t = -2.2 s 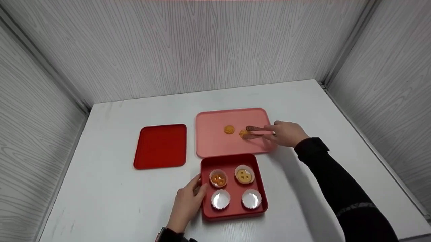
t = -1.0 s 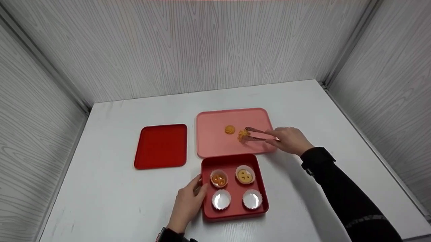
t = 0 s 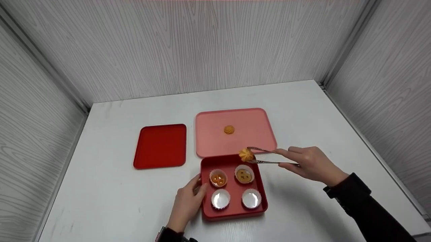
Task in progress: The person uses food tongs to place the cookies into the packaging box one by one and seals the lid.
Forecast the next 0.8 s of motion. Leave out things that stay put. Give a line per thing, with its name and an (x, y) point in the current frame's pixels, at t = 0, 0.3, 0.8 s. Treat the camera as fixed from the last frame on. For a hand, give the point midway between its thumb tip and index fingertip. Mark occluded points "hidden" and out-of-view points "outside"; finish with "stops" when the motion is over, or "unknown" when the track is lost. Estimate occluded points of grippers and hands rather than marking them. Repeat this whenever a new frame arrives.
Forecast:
metal food tongs: (271, 157) (275, 168) (274, 181)
flower-shaped cookie: (246, 155) (249, 167) (251, 185)
right hand: (273, 156) (277, 167) (278, 180)

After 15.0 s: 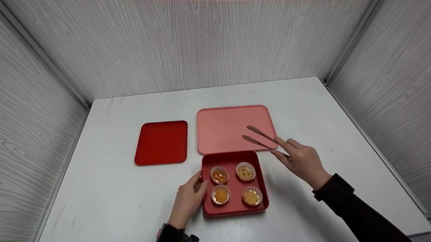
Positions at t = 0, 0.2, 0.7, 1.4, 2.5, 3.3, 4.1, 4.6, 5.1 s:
metal food tongs: (267, 141) (272, 138) (283, 146) (287, 160) (288, 167) (289, 171) stops
left hand: (203, 172) (203, 172) (203, 171) (203, 172) (203, 171) (203, 171) (203, 170) (181, 157) (174, 158)
right hand: (269, 143) (275, 141) (290, 154) (295, 166) (285, 172) (282, 158) (266, 159) (259, 165) (256, 166)

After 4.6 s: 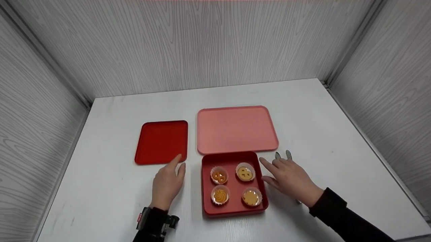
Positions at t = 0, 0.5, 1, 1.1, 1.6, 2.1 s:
left hand: (181, 157) (174, 157) (168, 166) (167, 165) (166, 157) (163, 140)

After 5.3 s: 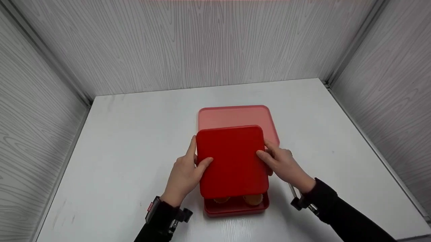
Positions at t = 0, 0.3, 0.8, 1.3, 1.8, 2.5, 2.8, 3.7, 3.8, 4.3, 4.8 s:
red square box lid: (232, 162) (233, 170) (234, 174) (234, 174) (234, 175) (234, 175) (234, 174) (233, 180) stops
left hand: (201, 144) (203, 150) (204, 155) (207, 156) (209, 157) (206, 156) (206, 156) (206, 157) (204, 156) (220, 175) (221, 178)
right hand: (251, 147) (249, 154) (250, 153) (250, 153) (250, 155) (249, 156) (249, 155) (252, 158) (254, 155) (241, 175) (241, 175)

